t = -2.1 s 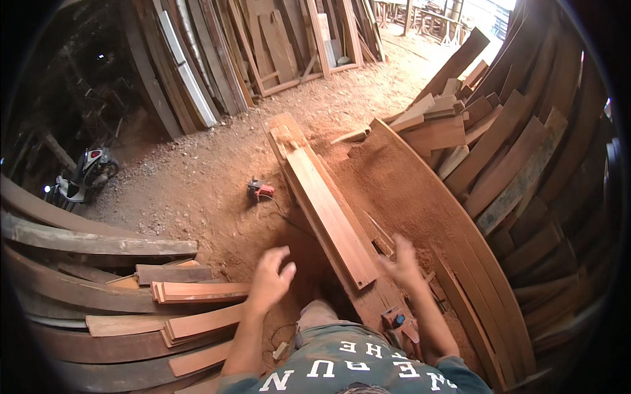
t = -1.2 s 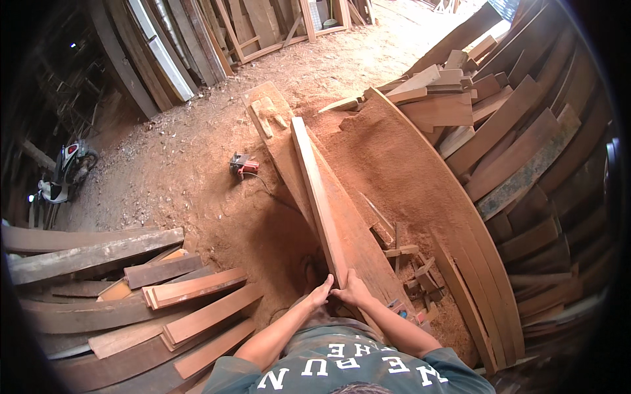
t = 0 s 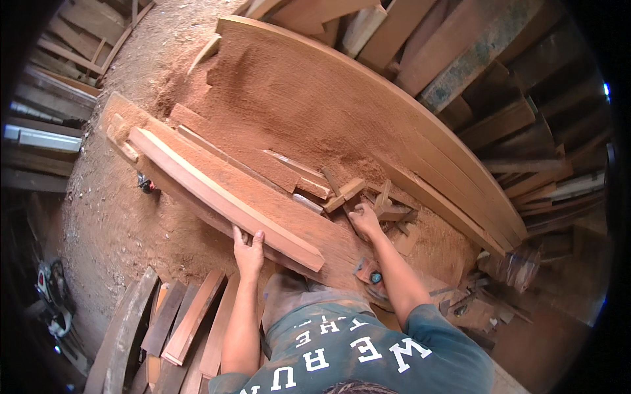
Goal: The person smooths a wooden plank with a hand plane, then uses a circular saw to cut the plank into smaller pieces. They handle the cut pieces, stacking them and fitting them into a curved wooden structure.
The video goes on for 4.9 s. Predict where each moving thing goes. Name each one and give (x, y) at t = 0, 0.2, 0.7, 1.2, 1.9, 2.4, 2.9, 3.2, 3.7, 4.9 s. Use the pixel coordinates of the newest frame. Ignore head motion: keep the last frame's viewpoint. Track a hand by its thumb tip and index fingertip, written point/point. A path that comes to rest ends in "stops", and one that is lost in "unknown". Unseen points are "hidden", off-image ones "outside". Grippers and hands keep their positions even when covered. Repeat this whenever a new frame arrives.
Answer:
long reddish wooden plank: (223, 200) (229, 200) (230, 201) (228, 209) (211, 205) (218, 215) (208, 205) (190, 193) (156, 177) (162, 177)
wooden cross-shaped marking gauge: (383, 200) (383, 198) (385, 191) (413, 177) (322, 228) (332, 241) (297, 220) (285, 215) (185, 150) (177, 121)
left hand: (261, 232)/(235, 219) (259, 233)/(234, 221) (258, 232)/(232, 221) (259, 228)/(234, 216) (255, 223)/(240, 217) (236, 222)/(242, 219) (214, 209)/(222, 202) (233, 220)/(227, 202) (222, 201)/(202, 191) (227, 192)/(207, 188)
right hand: (350, 214)/(357, 209) (373, 210)/(381, 205) (376, 195)/(390, 187) (401, 187)/(405, 165) (305, 261)/(309, 230) (317, 255)/(320, 239) (289, 232)/(292, 220) (278, 224)/(283, 214) (178, 155)/(189, 149) (168, 130)/(176, 117)

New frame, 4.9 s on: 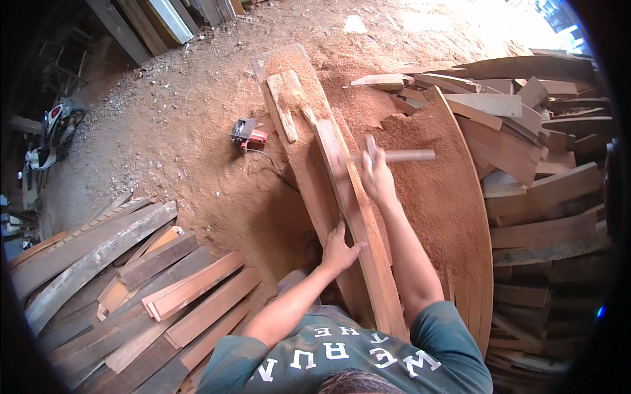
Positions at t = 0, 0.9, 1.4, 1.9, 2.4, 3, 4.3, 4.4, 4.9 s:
long reddish wooden plank: (355, 212) (343, 242) (334, 233) (327, 234) (350, 236) (343, 221) (340, 226) (340, 223) (338, 213)
wooden cross-shaped marking gauge: (375, 157) (372, 302) (437, 289) (418, 290) (406, 312) (398, 305) (391, 310) (390, 308) (345, 177)
left hand: (366, 245)/(341, 222) (339, 290)/(334, 283) (284, 246)/(291, 220) (331, 233)/(330, 232) (353, 232)/(353, 232) (338, 213)/(337, 213) (343, 255)/(332, 213) (344, 256)/(331, 214) unknown
right hand: (365, 159)/(374, 150) (354, 314)/(371, 294) (422, 295)/(441, 280) (409, 301)/(417, 282) (393, 322)/(401, 309) (385, 314)/(394, 297) (379, 315)/(385, 305) (380, 313)/(386, 304) (337, 175)/(344, 175)

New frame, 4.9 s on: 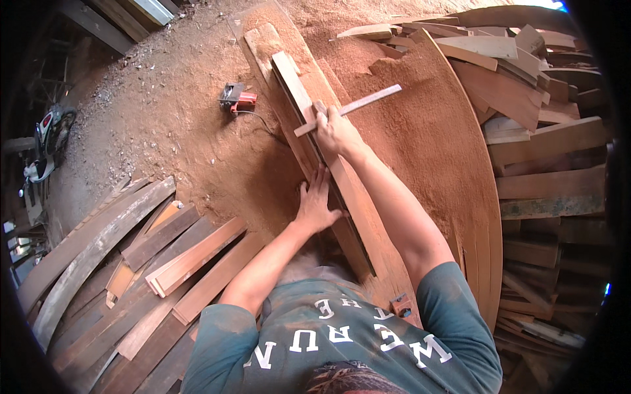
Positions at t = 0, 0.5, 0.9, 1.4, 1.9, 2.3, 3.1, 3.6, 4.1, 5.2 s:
long reddish wooden plank: (326, 155) (325, 148) (327, 145) (327, 144) (326, 144) (328, 154) (339, 180) (350, 192) (326, 196) (354, 211)
wooden cross-shaped marking gauge: (330, 118) (310, 82) (314, 92) (304, 74) (337, 68) (435, 221) hidden hidden hidden hidden
right hand: (321, 116)/(330, 118) (304, 84)/(312, 83) (306, 92)/(311, 87) (295, 75)/(303, 73) (326, 71)/(333, 69) (429, 210)/(438, 204) (367, 263)/(381, 258) (378, 277)/(383, 270) (352, 286)/(359, 271) (381, 293)/(392, 274)

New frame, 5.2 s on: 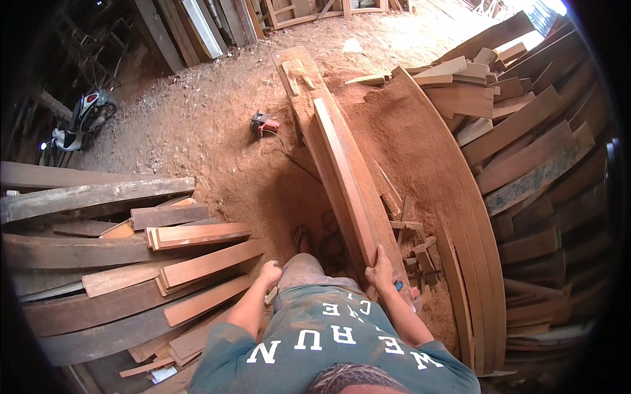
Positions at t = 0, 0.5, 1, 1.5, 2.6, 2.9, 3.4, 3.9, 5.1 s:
long reddish wooden plank: (346, 182) (327, 136) (325, 136) (315, 107) (294, 81) (309, 95) (325, 125) (331, 146) (331, 146)
red circular saw: (264, 125) (264, 125) (264, 125) (264, 125) (263, 131) (251, 146) (252, 169) (274, 239) (339, 298)
orange electric planer with blue knob: (406, 292) (406, 292) (406, 292) (406, 292) (406, 292) (406, 292) (406, 292) (403, 293) (409, 340)
left hand: (279, 270)/(278, 262) (279, 272)/(275, 266) (268, 266)/(268, 272) (258, 170)/(258, 173) (263, 136)/(262, 139) (249, 153)/(247, 155) (246, 174)/(246, 175) (268, 235)/(265, 238) (327, 304)/(324, 302)
right hand: (371, 265)/(382, 244) (357, 208)/(361, 194) (348, 187)/(364, 164) (314, 103)/(325, 84) (322, 106)/(333, 88) (315, 105)/(325, 89) (366, 184)/(382, 170) (401, 305)/(423, 295) (420, 349)/(426, 341)

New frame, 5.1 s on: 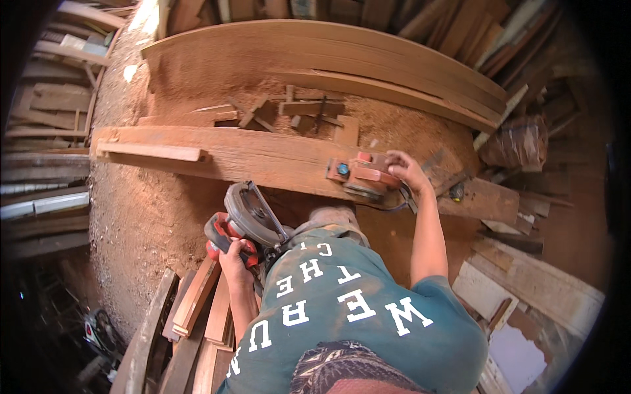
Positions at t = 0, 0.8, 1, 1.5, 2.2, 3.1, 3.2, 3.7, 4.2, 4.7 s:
red circular saw: (245, 225) (285, 148) (279, 147) (265, 135) (266, 145) (272, 122) (272, 122) (272, 122) (272, 122) (275, 135)
wooden saw guide with metal rod: (312, 108) (312, 108) (312, 108) (305, 116) (312, 89) (175, 215) (170, 239) (159, 273) (178, 278) (227, 266)
orange electric planer with blue knob: (365, 177) (352, 171) stops
left hand: (241, 239)/(237, 240) (289, 160)/(286, 165) (282, 162)/(276, 164) (282, 148)/(275, 151) (297, 154)/(286, 158) (226, 201)/(216, 195) (211, 220)/(198, 214) (174, 270)/(164, 266) (157, 284)/(167, 269) (207, 273)/(211, 261)
right hand: (392, 170)/(389, 159) (371, 139)/(371, 134) (346, 128)/(344, 123) (326, 112)/(329, 102) (335, 93)/(338, 91) (202, 218)/(190, 222) (195, 240)/(183, 246) (169, 283)/(155, 282) (177, 264)/(182, 257) (248, 142)/(248, 130)

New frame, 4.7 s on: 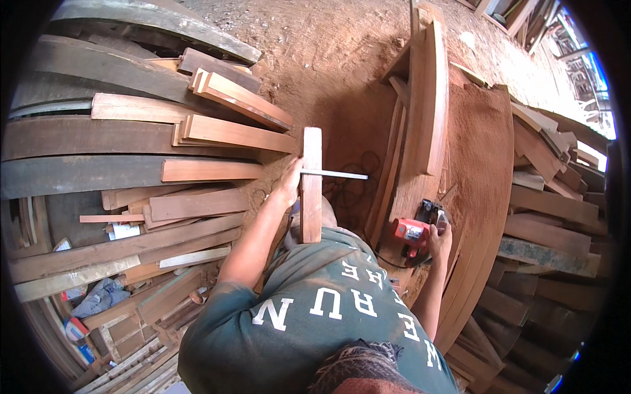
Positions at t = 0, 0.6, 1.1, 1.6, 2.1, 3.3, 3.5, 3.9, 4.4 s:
red circular saw: (421, 230) (418, 229) (423, 228) (458, 229) (528, 243) (450, 239) (432, 239) (413, 239) (406, 232)
wooden saw guide with metal rod: (312, 183) (310, 216) (332, 194) (376, 180) (473, 170) (430, 194) (421, 191) (407, 194) (408, 190)
left hand: (303, 157)/(315, 161) (292, 191)/(301, 198) (312, 171)/(322, 176) (356, 154)/(357, 155) (468, 160)/(465, 147) (413, 191)/(409, 186) (411, 199)/(410, 188) (395, 201)/(390, 200) (396, 204)/(387, 203)
right hand: (432, 225)/(440, 223) (415, 247)/(422, 241) (423, 240)/(426, 233) (460, 273)/(470, 263) (503, 321)/(514, 316) (441, 310)/(452, 304) (428, 304)/(438, 295) (412, 292)/(420, 282) (410, 260)/(415, 254)

